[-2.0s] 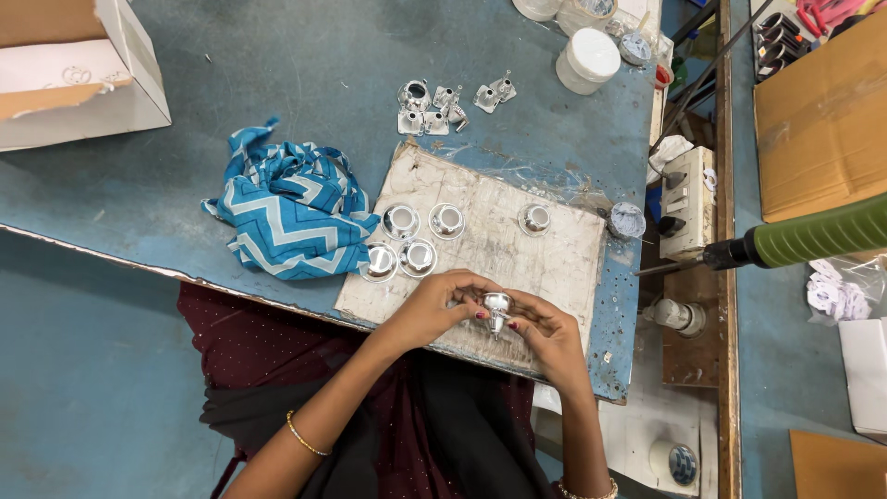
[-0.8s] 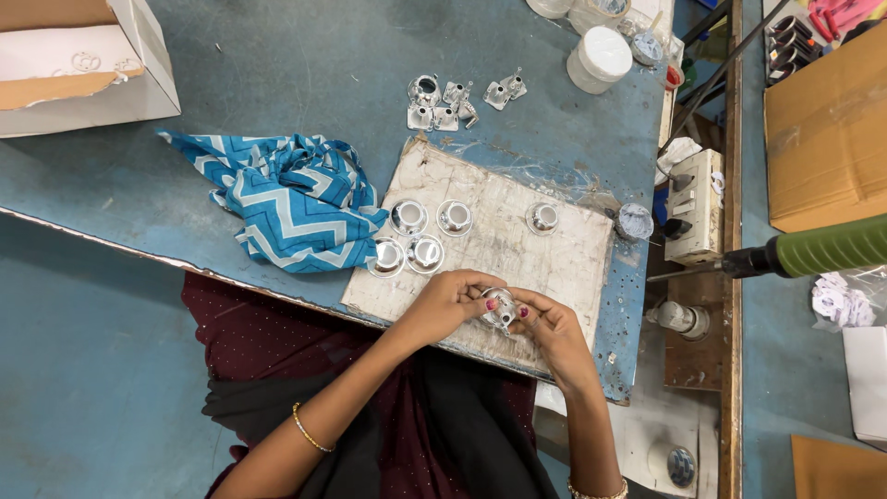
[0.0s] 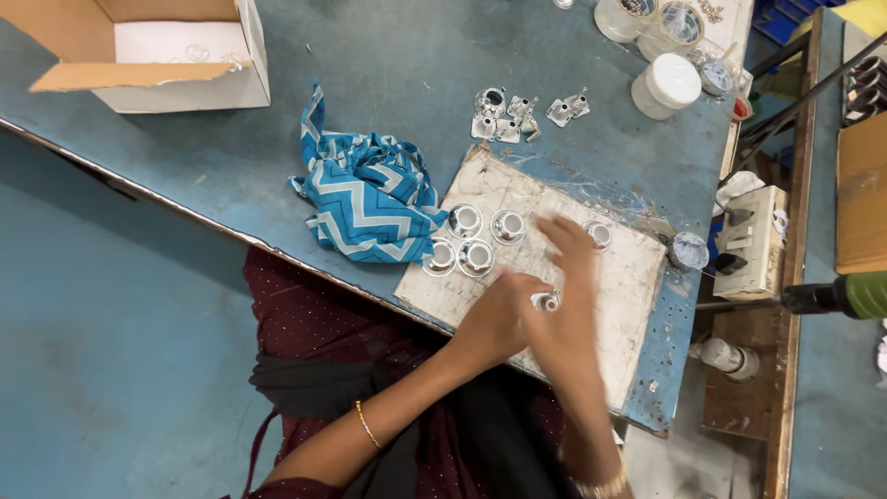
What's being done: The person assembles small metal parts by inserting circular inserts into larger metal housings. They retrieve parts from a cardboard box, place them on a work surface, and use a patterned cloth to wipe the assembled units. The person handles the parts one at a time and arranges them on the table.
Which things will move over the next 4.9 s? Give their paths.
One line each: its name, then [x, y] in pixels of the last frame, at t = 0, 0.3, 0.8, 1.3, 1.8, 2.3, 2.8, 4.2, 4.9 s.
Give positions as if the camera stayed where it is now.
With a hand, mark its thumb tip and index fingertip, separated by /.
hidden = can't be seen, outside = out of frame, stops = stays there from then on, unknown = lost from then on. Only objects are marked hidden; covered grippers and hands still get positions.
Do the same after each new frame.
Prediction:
blue zigzag patterned cloth: [369, 198] [370, 181] [556, 257] [583, 332] [572, 410] [548, 334] [582, 406] [559, 284] [599, 335]
chrome housing with square bracket attached: [546, 301] [540, 303] [543, 306] [543, 306] [543, 306] [543, 306] [543, 306] [531, 314] [537, 312]
left hand: [548, 323]/[546, 287] [547, 322]/[547, 286] [545, 375]/[516, 305] [594, 383]/[609, 326] [540, 397]/[557, 365] [511, 311]/[551, 285] [579, 371]/[584, 339] [542, 334]/[538, 299] [524, 320]/[529, 290]
right hand: [509, 277]/[541, 227] [309, 240]/[290, 174] [594, 278]/[573, 234] [623, 320]/[628, 294] [612, 397]/[596, 360] [565, 362]/[604, 342] [648, 424]/[618, 313] [574, 248]/[573, 257] [625, 308]/[617, 313]

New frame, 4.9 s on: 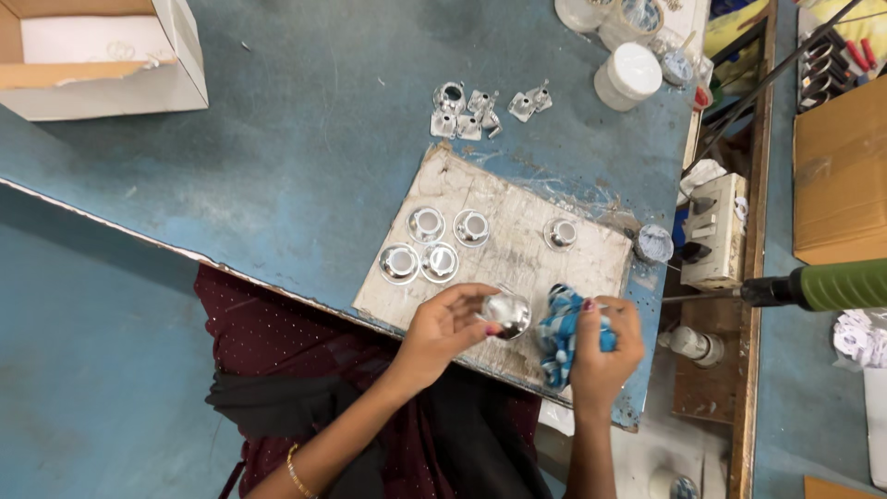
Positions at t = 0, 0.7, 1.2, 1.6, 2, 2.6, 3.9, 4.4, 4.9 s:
blue zigzag patterned cloth: [568, 333] [529, 272] [547, 266] [563, 252] [356, 80] [232, 111] stops
chrome housing with square bracket attached: [504, 315] [442, 280] [674, 340] hidden hidden hidden hidden hidden hidden
round chrome housing: [561, 233] [561, 233] [561, 233] [561, 233] [561, 233] [517, 278] hidden hidden hidden
square chrome bracket: [443, 123] [443, 123] [443, 123] [443, 123] [443, 123] [443, 123] [487, 285] [497, 316] [509, 328]
left hand: [492, 324]/[496, 291] [412, 281]/[443, 280] [542, 344]/[534, 278] [555, 301]/[561, 243] [379, 153]/[329, 111] [433, 140]/[429, 107] [457, 271]/[464, 270] [466, 291]/[473, 291] [478, 309]/[486, 307]
right hand: [592, 305]/[586, 310] [499, 286]/[535, 251] [648, 361]/[673, 346] unknown

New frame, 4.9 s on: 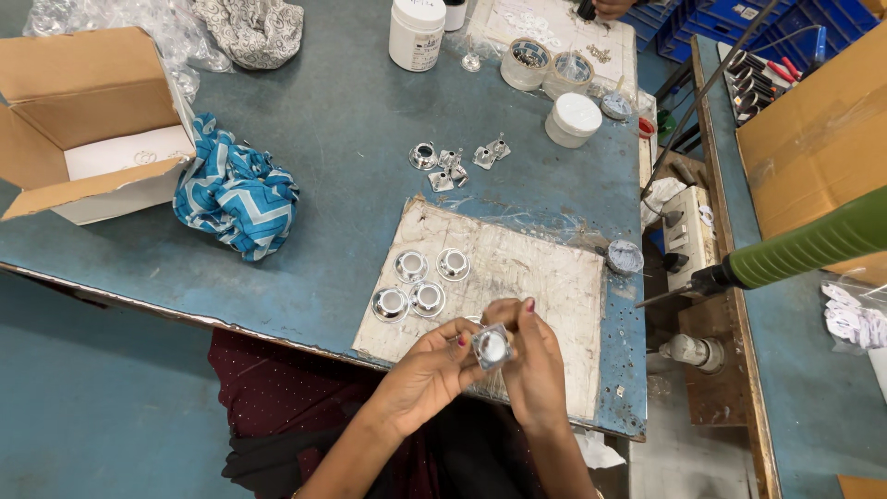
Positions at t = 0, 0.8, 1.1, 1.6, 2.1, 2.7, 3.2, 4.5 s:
round chrome housing: hidden [470, 333] [470, 333] [472, 334] [464, 333] [470, 335] [478, 341] [490, 336]
square chrome bracket: [492, 345] [497, 345] [501, 348] [489, 329] [480, 329] [483, 330] [487, 336] [489, 355]
round chrome housing: [427, 298] [427, 298] [427, 298] [438, 298] [441, 298] [453, 285] stops
left hand: [467, 337]/[475, 334] [472, 345]/[477, 340] [474, 352]/[474, 336] [479, 356]/[480, 298] [479, 359]/[470, 290] [491, 355]/[489, 313] [492, 361]/[491, 325] [476, 349]/[489, 323]
right hand: [526, 310]/[498, 328] [523, 346]/[489, 342] [529, 348]/[496, 337] [493, 352]/[495, 319] [479, 353]/[482, 319] [492, 367]/[501, 322] [492, 369]/[497, 334] [510, 356]/[503, 328]

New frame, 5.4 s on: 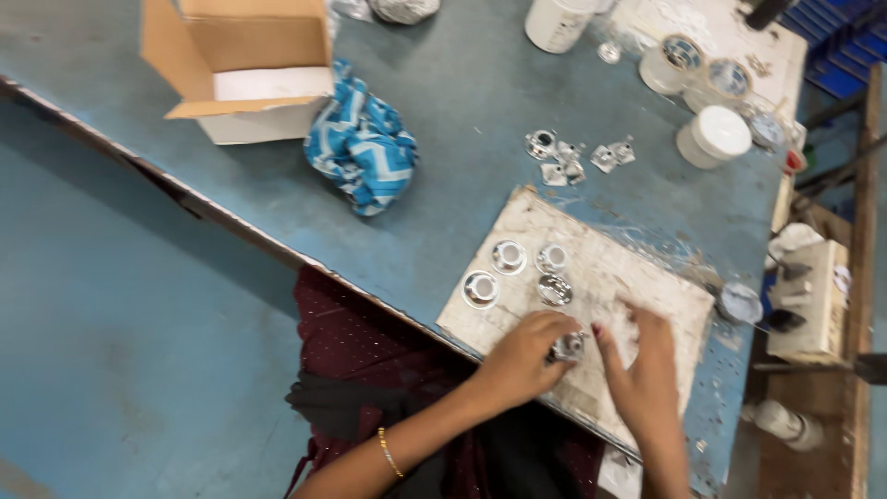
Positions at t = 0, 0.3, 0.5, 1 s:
blue zigzag patterned cloth: [362, 147] [362, 147] [367, 144] [621, 239]
right hand: [588, 326]/[611, 295] [373, 214]/[368, 136] [320, 189]/[323, 145] [602, 236]/[605, 237]

